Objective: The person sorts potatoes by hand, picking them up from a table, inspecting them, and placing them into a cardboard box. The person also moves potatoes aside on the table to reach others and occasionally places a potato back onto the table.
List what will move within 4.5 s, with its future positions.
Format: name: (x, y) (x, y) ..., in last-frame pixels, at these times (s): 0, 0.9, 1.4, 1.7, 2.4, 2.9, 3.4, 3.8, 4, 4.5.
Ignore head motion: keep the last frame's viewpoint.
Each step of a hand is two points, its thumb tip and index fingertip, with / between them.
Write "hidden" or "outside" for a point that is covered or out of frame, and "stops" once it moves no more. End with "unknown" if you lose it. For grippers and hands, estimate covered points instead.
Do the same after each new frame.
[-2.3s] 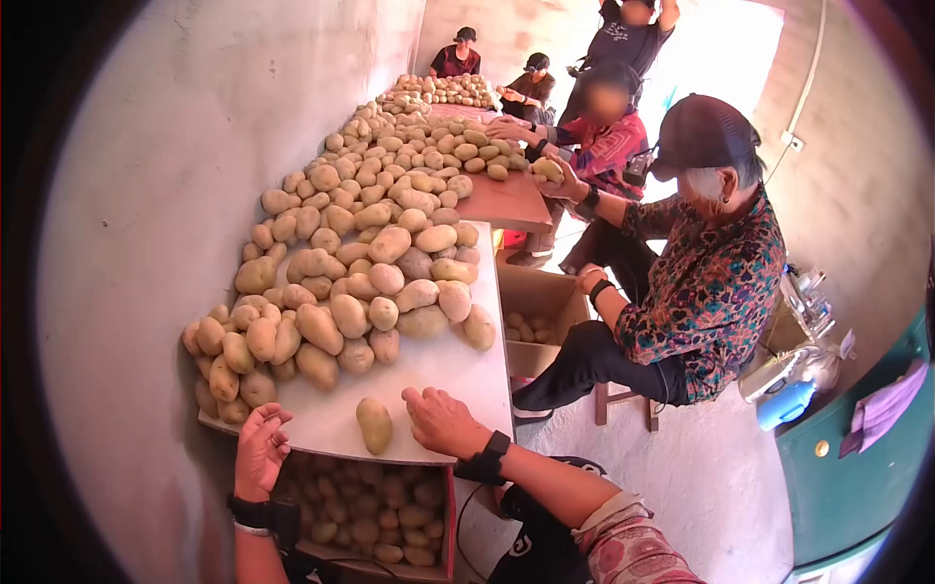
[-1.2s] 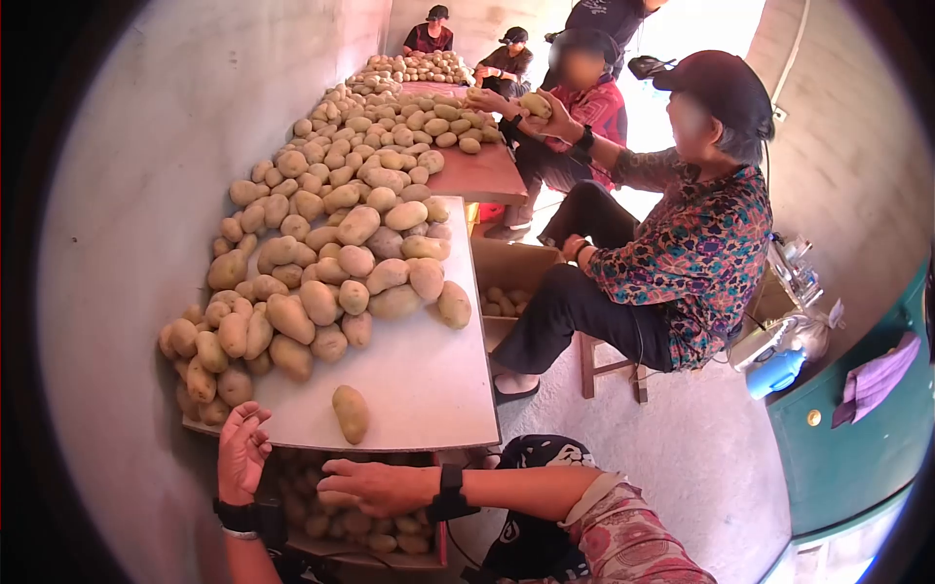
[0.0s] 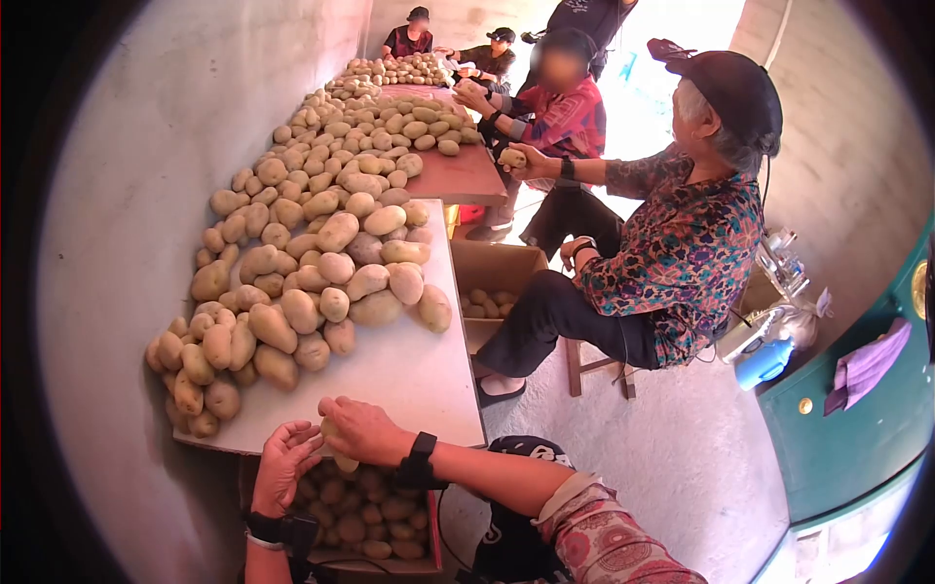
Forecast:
oblong yellow potato: (339, 445) (353, 432) (341, 441) (341, 443) (361, 521) hidden hidden hidden hidden hidden
small greenish potato: (335, 304) (335, 304) (335, 304) (335, 304) (335, 304) (335, 304) (336, 303) (338, 303) (339, 303) (365, 328)
round pinkish potato: (311, 352) (311, 352) (311, 352) (311, 352) (311, 352) (311, 352) (311, 352) (311, 352) (320, 380) (353, 395)
large long potato: (273, 327) (273, 327) (273, 327) (273, 327) (273, 327) (273, 327) (273, 327) (265, 329) (271, 349) (308, 377)
left hand: (310, 442)/(306, 425) (292, 435)/(290, 420) (288, 431)/(287, 418) (259, 427)/(263, 413) (203, 424)/(208, 414) (215, 433)/(215, 421) (201, 443)/(201, 432) (236, 441)/(232, 421) (252, 444)/(242, 416) (299, 462)/(277, 424)
right hand: (331, 437)/(329, 413) (376, 442)/(361, 419) (361, 454)/(340, 429) (359, 456)/(336, 436) (366, 523)/(346, 510) (300, 476)/(274, 446) (275, 352)/(286, 296) (266, 356)/(272, 314) (276, 375)/(282, 329) (357, 394)/(356, 357)

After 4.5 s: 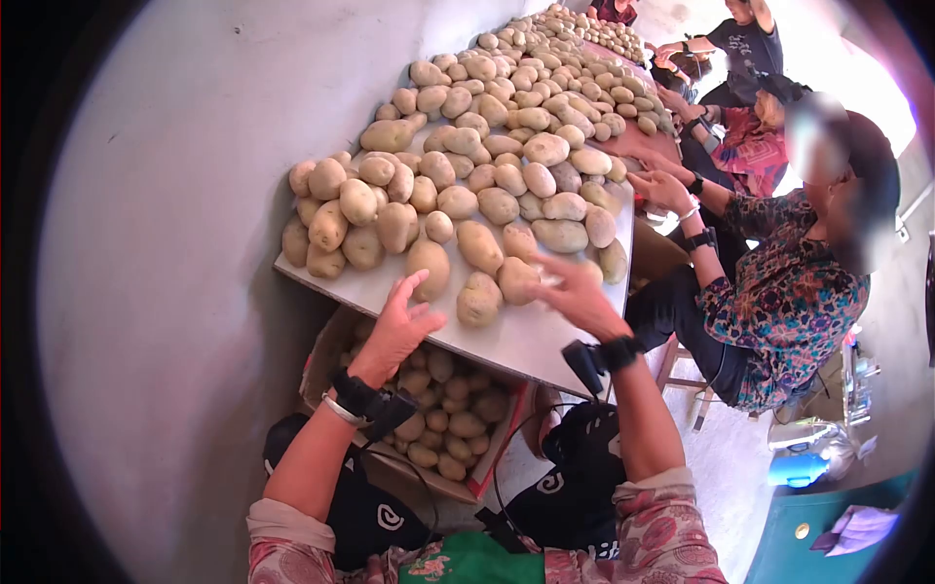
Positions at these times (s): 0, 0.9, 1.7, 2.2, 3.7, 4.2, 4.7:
small greenish potato: (542, 237) (558, 290) (560, 291) (543, 303) hidden hidden hidden
lumpy potato: (478, 299) (478, 299) (478, 299) (478, 299) (470, 298) (471, 294) (416, 385)
left hand: (444, 318)/(429, 277) (407, 305)/(387, 272) (412, 281)/(404, 261) (355, 258)/(352, 243) (354, 262)/(356, 247) (350, 254)/(351, 241) (345, 252)/(345, 240)
right hand: (533, 283)/(538, 254) (550, 307)/(567, 284) (553, 307)/(565, 287) (533, 323)/(529, 301) (468, 319)/(471, 280) (473, 320)/(462, 286) (439, 408)/(408, 379)

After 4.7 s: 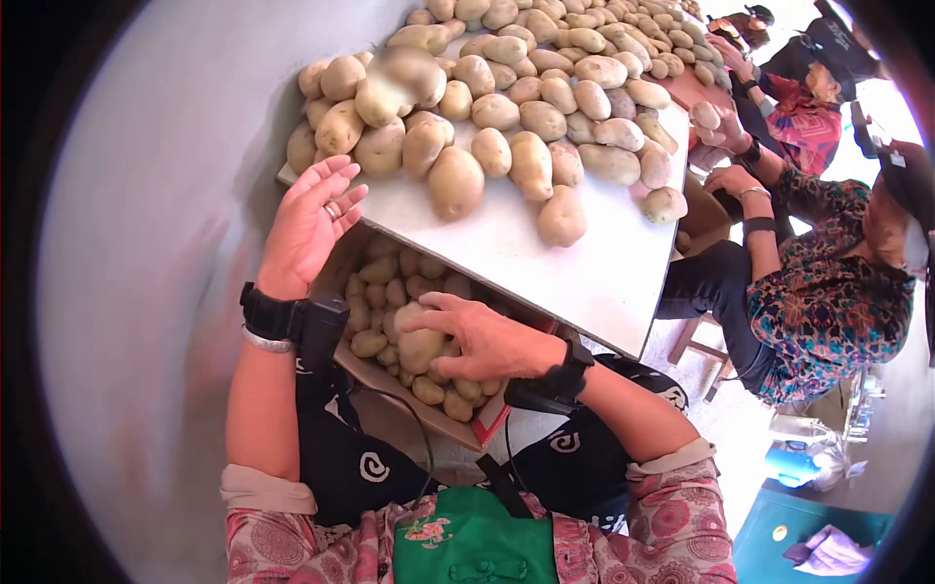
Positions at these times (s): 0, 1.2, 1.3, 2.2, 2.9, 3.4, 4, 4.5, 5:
lumpy potato: (419, 337) (385, 330) stops
round pinkish potato: (561, 216) (555, 242) (548, 252) hidden hidden hidden hidden hidden hidden
large oval potato: (454, 182) (454, 182) (454, 182) (454, 182) (463, 175) (475, 196) (489, 225) (460, 240) (355, 253)
left hand: (340, 175)/(343, 160) (345, 178)/(352, 162) (349, 180)/(356, 164) (426, 217)/(426, 165) (471, 201)/(453, 146) (471, 222)/(462, 168) (488, 260)/(480, 185) (451, 260)/(453, 205) (350, 276)/(343, 235)
right hand: (443, 369)/(410, 331) (549, 262)/(563, 223) (544, 272)/(554, 231) (470, 327)/(465, 290) (485, 312)/(483, 296) (494, 311)/(492, 294) (516, 277)/(518, 264) (552, 251)/(559, 243) (551, 246)/(557, 235)

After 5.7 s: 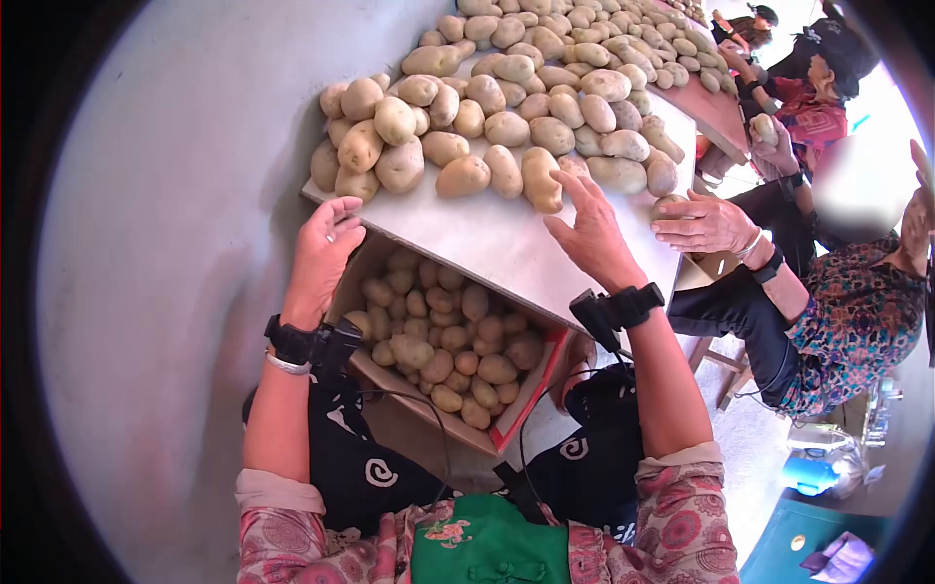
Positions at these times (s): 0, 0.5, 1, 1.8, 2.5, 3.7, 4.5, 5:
large long potato: (541, 178) (540, 171) (538, 193) (551, 220) (560, 223) (550, 219) (474, 282) (414, 309)
small pinkish potato: (573, 168) hidden hidden (583, 220) (659, 194) (659, 194) hidden hidden
left hand: (362, 228)/(361, 204) (368, 219)/(372, 200) (392, 217)/(396, 196) (394, 200)/(399, 186) (356, 190)/(364, 175) stops
right hand: (551, 220)/(558, 173) (529, 189)/(558, 161) (532, 205)/(559, 186) (584, 231)/(579, 210) (599, 226)/(598, 206) (537, 221)/(548, 182) (479, 310)/(441, 256) (509, 219)/(499, 195)

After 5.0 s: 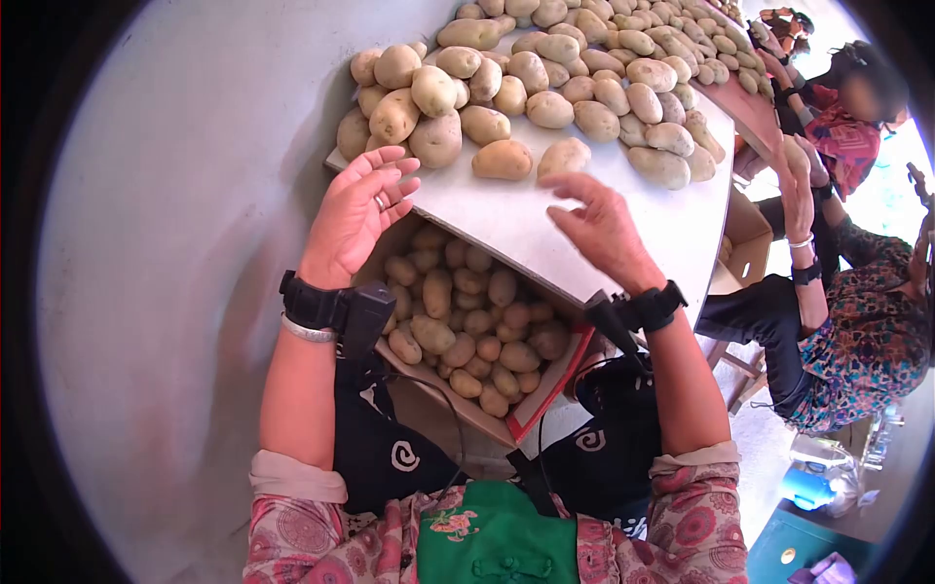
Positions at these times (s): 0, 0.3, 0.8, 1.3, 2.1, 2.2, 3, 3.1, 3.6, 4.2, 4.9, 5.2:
smooth pale yellow potato: (434, 91) (434, 91) (434, 91) (437, 92) (592, 192) (559, 255) (505, 413) stops
tan potato: (393, 117) (393, 117) (393, 117) (398, 119) (595, 239) (580, 288) hidden hidden hidden hidden hidden hidden
left hand: (394, 167)/(400, 151) (354, 157)/(347, 140) (331, 163)/(319, 152) (331, 168)/(326, 152) (403, 148)/(384, 142) (405, 151)/(387, 143) (367, 166)/(367, 155) (367, 168)/(367, 157) (364, 159)/(363, 147) (444, 159)/(417, 104) (456, 176)/(435, 104) (458, 172)/(435, 110)
right hand: (554, 211)/(545, 185) (571, 188)/(565, 158) (388, 153)/(391, 94) (393, 148)/(417, 95) (634, 192)/(582, 189) (600, 244)/(556, 237) (536, 388)/(523, 388) (530, 384)/(517, 382) (523, 368)/(518, 359) (526, 379)/(516, 365) (525, 175)/(546, 133) (497, 178)/(528, 147)

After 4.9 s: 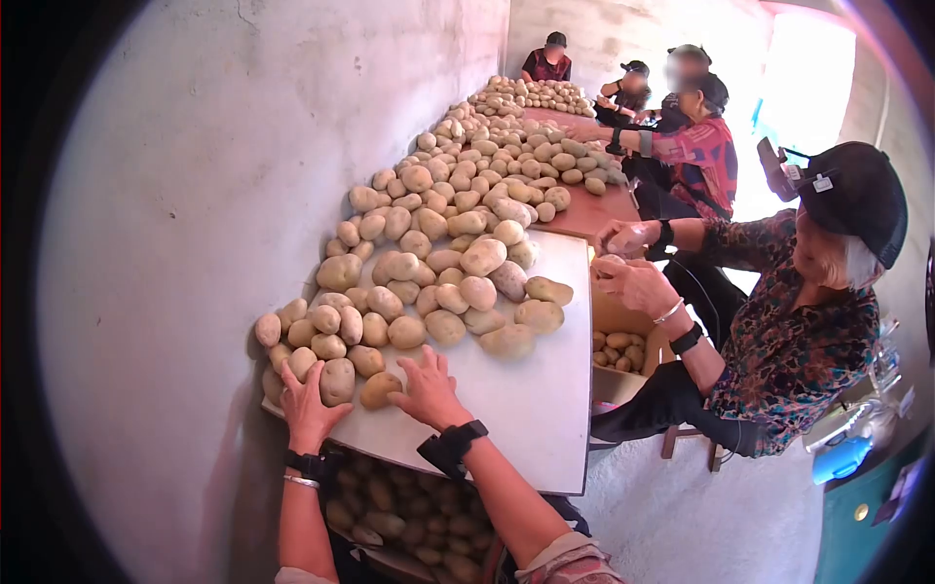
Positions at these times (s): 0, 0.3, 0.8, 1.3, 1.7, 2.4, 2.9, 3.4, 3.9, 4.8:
pale oblong potato: hidden hidden hidden hidden (476, 416) (629, 281) (477, 447) (416, 553) (450, 540) (431, 537)
orange-brown potato: (380, 390) (373, 391) (397, 425) (410, 414) stops
left hand: (347, 411)/(316, 361) (347, 407)/(317, 366) (371, 424)/(349, 381) (368, 428)/(345, 378) (364, 426)/(338, 373) (309, 421)/(297, 387) (295, 417)/(291, 392) (240, 409)/(249, 399) (248, 417)/(250, 411) (252, 411)/(253, 406)
right hand: (389, 402)/(397, 361) (375, 406)/(392, 373) (393, 437)/(415, 406) (426, 429)/(435, 398) (474, 435)/(472, 395) (635, 253)/(654, 227) (456, 445)/(450, 421) (421, 559)/(394, 538) (471, 528)/(462, 523) (440, 550)/(415, 517)

